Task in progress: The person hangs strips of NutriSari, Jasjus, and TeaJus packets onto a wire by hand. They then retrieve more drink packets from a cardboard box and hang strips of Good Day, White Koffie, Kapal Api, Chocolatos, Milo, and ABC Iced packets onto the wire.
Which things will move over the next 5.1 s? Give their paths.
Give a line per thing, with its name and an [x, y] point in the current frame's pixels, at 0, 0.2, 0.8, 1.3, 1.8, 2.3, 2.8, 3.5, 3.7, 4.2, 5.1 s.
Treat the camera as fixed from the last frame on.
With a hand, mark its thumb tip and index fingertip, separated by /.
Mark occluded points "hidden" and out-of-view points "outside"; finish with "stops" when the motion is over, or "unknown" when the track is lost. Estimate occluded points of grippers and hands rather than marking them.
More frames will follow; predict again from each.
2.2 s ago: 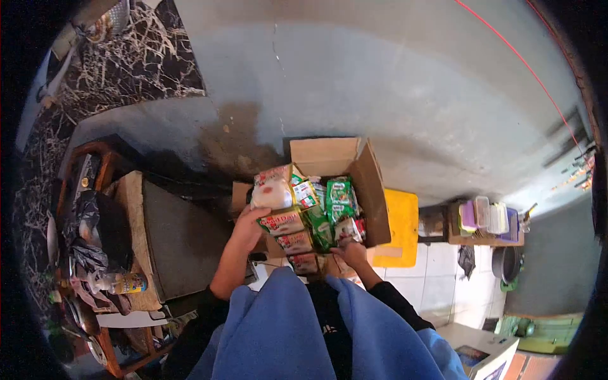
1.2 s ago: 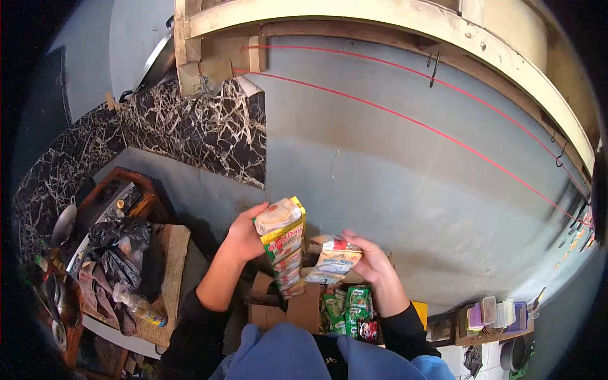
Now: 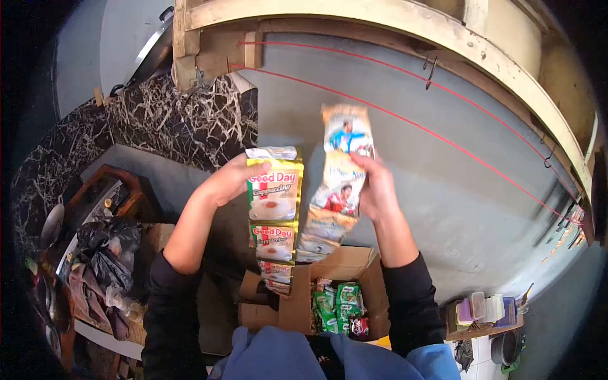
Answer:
Good Day cappuccino sachet strip: [274, 209] [283, 211] [316, 241] [282, 254] [293, 183] [314, 229] [307, 169] [300, 159] [291, 168] [271, 191] [266, 183]
White Koffie sachet strip: [340, 185] [331, 134] [310, 131] [297, 133] [325, 120] [312, 127] [339, 74] [334, 85] [355, 108] [336, 113] [332, 120]
left hand: [271, 162]/[282, 156] [290, 155]/[299, 154] [303, 116]/[314, 113] [313, 98]/[320, 103] [309, 64]/[338, 90] [320, 55]/[325, 68] [323, 45]/[325, 57] [312, 72]/[307, 74] [295, 76]/[293, 79] [287, 80]/[289, 85] [259, 69]/[272, 76]
right hand: [354, 154]/[349, 139] [345, 85]/[345, 70] [381, 46]/[383, 49] [332, 88]/[332, 105] [351, 68]/[339, 75] [310, 203]/[306, 195] [407, 91]/[401, 85] [346, 104]/[359, 74] [371, 84]/[377, 57] [359, 72]/[376, 75] [339, 77]/[355, 60]

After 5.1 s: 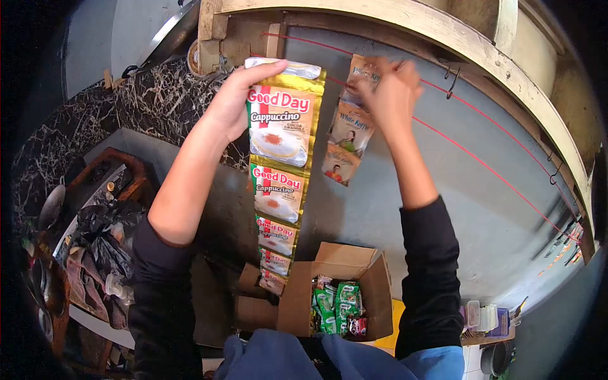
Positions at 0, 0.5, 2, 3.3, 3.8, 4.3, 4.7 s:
Good Day cappuccino sachet strip: [280, 180] [179, 165] [285, 138] [289, 122] [322, 69] [305, 75] [288, 84]
White Koffie sachet strip: [353, 122] [331, 116] stops
left hand: [282, 62]/[294, 69] [129, 168]/[163, 127] [301, 33]/[311, 39] [292, 21]/[295, 11] [291, 16]/[299, 13] [296, 21]/[304, 19] [289, 27]/[289, 20]
right hand: [360, 77]/[377, 61] [295, 126]/[292, 106] [332, 27]/[351, 32] [281, 204]/[283, 195] [442, 158]/[429, 134] [404, 63]/[385, 38] [336, 65]/[328, 54]

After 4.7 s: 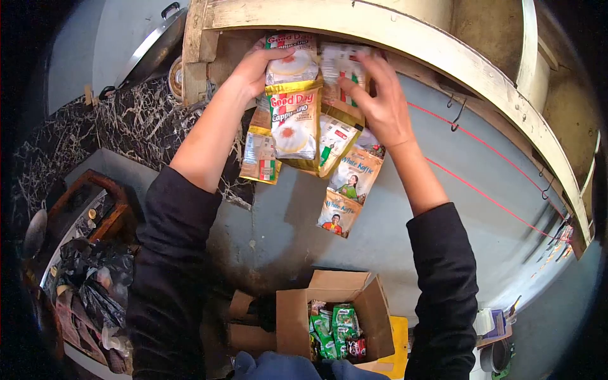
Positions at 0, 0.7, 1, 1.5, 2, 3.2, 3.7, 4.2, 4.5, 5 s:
Good Day cappuccino sachet strip: [296, 119] [318, 112] [308, 136] [307, 135] [289, 151] [245, 149] [255, 171] stops
White Koffie sachet strip: [355, 171] [355, 171] [355, 171] [355, 171] [375, 179] [322, 152] [310, 151] stops
left hand: [294, 50]/[292, 42] [297, 26]/[303, 26] [297, 9]/[308, 12] [308, 49]/[310, 46] [310, 62]/[302, 46] [288, 84]/[285, 62] [303, 167]/[294, 141] [324, 334]/[319, 329] [323, 338]/[319, 339] [324, 331]/[315, 330]
right hand: [349, 99]/[343, 86] [336, 123]/[340, 113] [340, 121]/[348, 111] [352, 104]/[362, 95] [403, 97]/[409, 100] [342, 83]/[343, 83] [336, 180]/[332, 166] [364, 334]/[364, 331] [352, 327]/[354, 323] [344, 323]/[344, 325]

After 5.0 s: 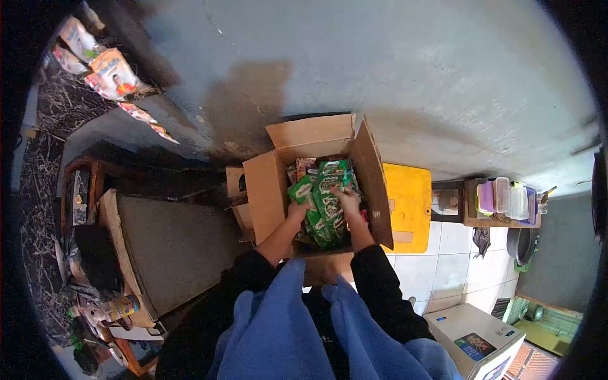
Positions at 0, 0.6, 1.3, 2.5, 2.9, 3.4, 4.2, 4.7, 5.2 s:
green Chocolatos sachet strip: [306, 198] [284, 233] [284, 257] [419, 256] [424, 246] [553, 329] hidden [423, 44] [475, 95]
green Milo sachet strip: [333, 190] [337, 227] [357, 272] [474, 232] [460, 234] [500, 240] hidden [542, 120] [572, 160]
left hand: [309, 204]/[301, 202] [271, 212]/[282, 203] [253, 234]/[283, 226] [395, 249]/[398, 205] [410, 239]/[402, 189] unknown
right hand: [332, 190]/[336, 191] [352, 210]/[341, 199] [384, 266]/[374, 245] [505, 235]/[497, 216] [506, 204]/[483, 202] [555, 226]/[541, 189] unknown

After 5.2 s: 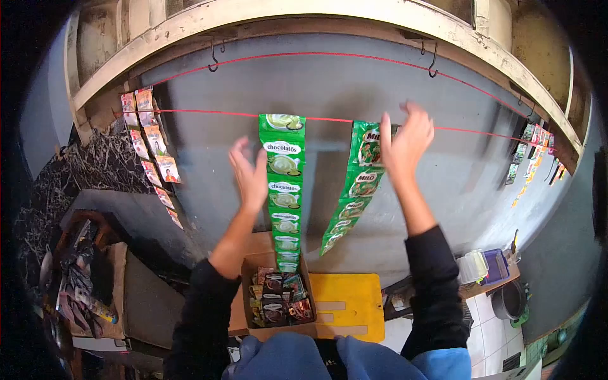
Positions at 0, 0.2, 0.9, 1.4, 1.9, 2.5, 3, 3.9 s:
green Chocolatos sachet strip: [284, 188] [283, 191] [259, 187] [261, 192] [272, 184] [312, 198] [311, 198] [338, 192]
green Milo sachet strip: [359, 185] [359, 193] [378, 187] [361, 198] [366, 185] [355, 180] [359, 191] [384, 187]
left hand: [264, 150]/[251, 140] [270, 178]/[263, 171] [232, 97]/[240, 91] [253, 121]/[251, 126] [257, 136]/[253, 133] [304, 161]/[300, 151] [313, 224]/[299, 210] [333, 241]/[322, 232]
right hand: [384, 120]/[407, 107] [376, 160]/[400, 153] [405, 122]/[399, 123] [376, 128]/[377, 127] [382, 109]/[401, 104] [368, 152]/[376, 148] [358, 211]/[360, 207] [376, 231]/[377, 224]

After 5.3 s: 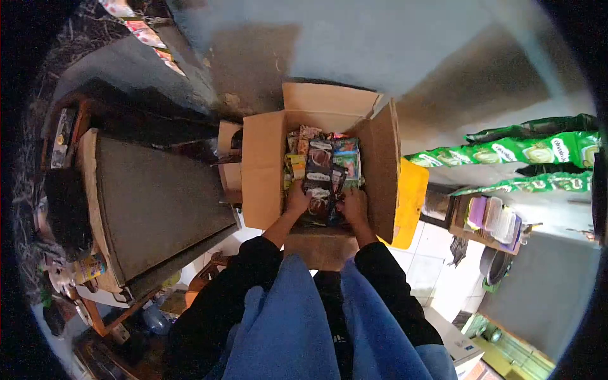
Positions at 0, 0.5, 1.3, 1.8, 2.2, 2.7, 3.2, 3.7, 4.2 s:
dark brown Chocolatos sachet strip: [318, 180] [323, 180] [354, 288] [376, 314] [342, 307] [311, 301] [288, 319] outside [387, 371]
red and black Kapal Api sachet strip: [338, 195] [349, 198] [373, 201] [402, 198] [385, 224] [393, 219] [395, 230] [444, 222] [484, 109]
left hand: [310, 193]/[301, 182] [328, 217]/[328, 202] [314, 243]/[341, 244] [322, 278]/[312, 224] [280, 240]/[296, 199] [256, 247]/[261, 201] [238, 274]/[250, 228] outside [316, 345]/[338, 281]
right hand: [342, 204]/[346, 190] [348, 213]/[352, 204] [395, 207]/[387, 204] [391, 254]/[399, 239] [387, 273]/[391, 251] [453, 228]/[415, 222] [465, 241]/[412, 232] [521, 295]/[518, 238] unknown

